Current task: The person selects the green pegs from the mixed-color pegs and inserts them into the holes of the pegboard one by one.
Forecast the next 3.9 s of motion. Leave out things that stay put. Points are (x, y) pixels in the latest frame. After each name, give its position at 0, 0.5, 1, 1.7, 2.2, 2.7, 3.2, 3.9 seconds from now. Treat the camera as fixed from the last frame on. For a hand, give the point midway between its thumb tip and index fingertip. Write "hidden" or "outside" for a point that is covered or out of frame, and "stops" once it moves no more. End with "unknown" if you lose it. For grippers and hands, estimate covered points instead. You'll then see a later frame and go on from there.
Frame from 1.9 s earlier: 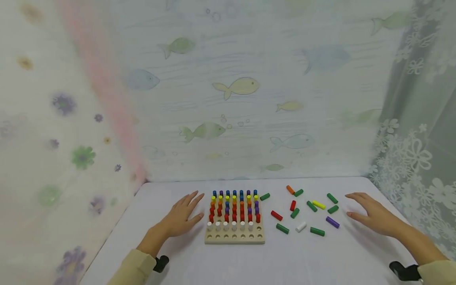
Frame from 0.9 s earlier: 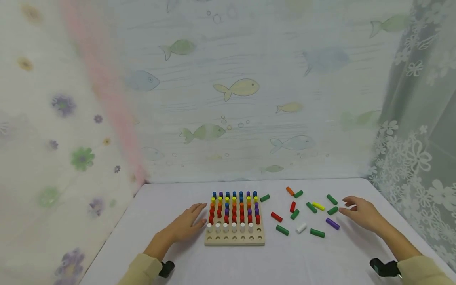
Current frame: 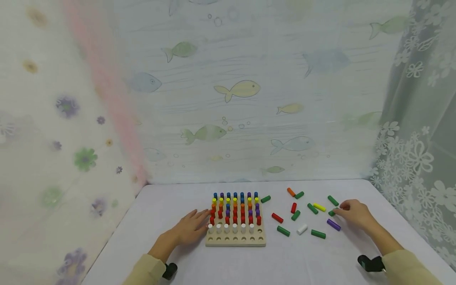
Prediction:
green cylindrical peg: (333, 212) (333, 212) (334, 214) (337, 213) (337, 211) (332, 207) (326, 205) (315, 206)
right hand: (336, 209) (333, 209) (330, 210) (333, 210) (331, 207) (328, 203) (322, 202) (310, 203)

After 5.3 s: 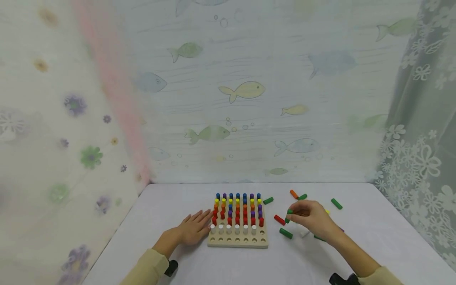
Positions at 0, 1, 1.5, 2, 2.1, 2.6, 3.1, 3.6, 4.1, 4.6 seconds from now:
green cylindrical peg: (289, 216) (268, 222) (256, 225) (246, 227) (244, 228) (235, 230) (228, 232) (220, 233) (216, 235) (214, 235)
right hand: (285, 214) (264, 220) (252, 222) (242, 226) (240, 226) (231, 228) (224, 230) (216, 231) (212, 233) (210, 233)

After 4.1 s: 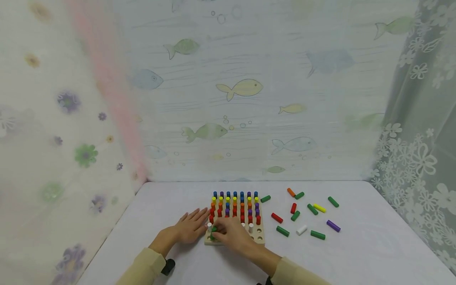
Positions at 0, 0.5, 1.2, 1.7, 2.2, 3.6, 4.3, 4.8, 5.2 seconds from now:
right hand: (209, 232) (207, 232) (206, 233) (205, 235) (205, 235) (242, 229) (272, 213) (297, 203) (314, 200)

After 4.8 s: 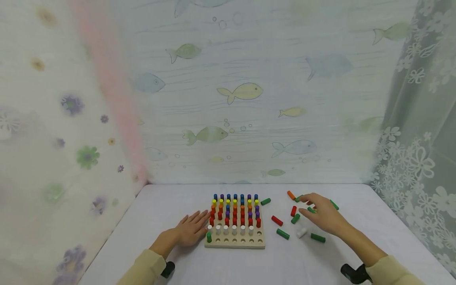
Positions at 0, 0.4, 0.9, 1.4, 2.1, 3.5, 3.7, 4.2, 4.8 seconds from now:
green cylindrical peg: (334, 204) (334, 204) (334, 204) (334, 204) (332, 205) (335, 204) (334, 204) (323, 203) (306, 207)
right hand: (297, 206) (314, 203) (328, 201) (331, 203) (330, 205) (335, 204) (333, 203) (320, 203) (302, 205)

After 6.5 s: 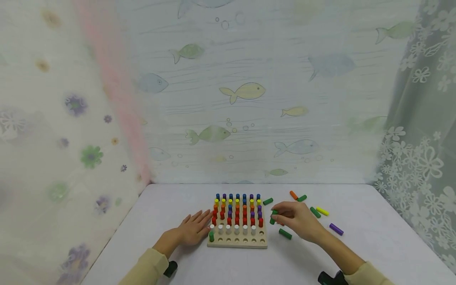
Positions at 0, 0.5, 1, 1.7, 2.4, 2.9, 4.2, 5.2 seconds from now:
green cylindrical peg: (274, 217) (262, 221) (254, 225) (245, 228) (238, 230) (233, 232) (223, 236) (221, 236)
right hand: (270, 214) (258, 219) (249, 222) (240, 226) (234, 228) (229, 229) (218, 234) (216, 234)

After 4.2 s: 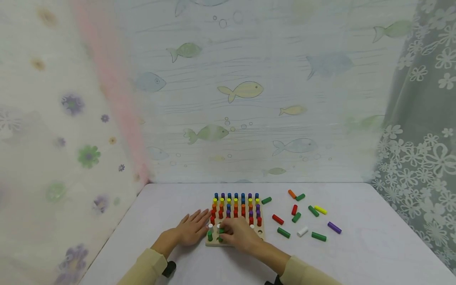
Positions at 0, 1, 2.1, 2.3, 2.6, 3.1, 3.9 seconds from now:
right hand: (217, 233) (215, 233) (215, 236) (220, 237) (231, 235) (252, 229) (283, 214)

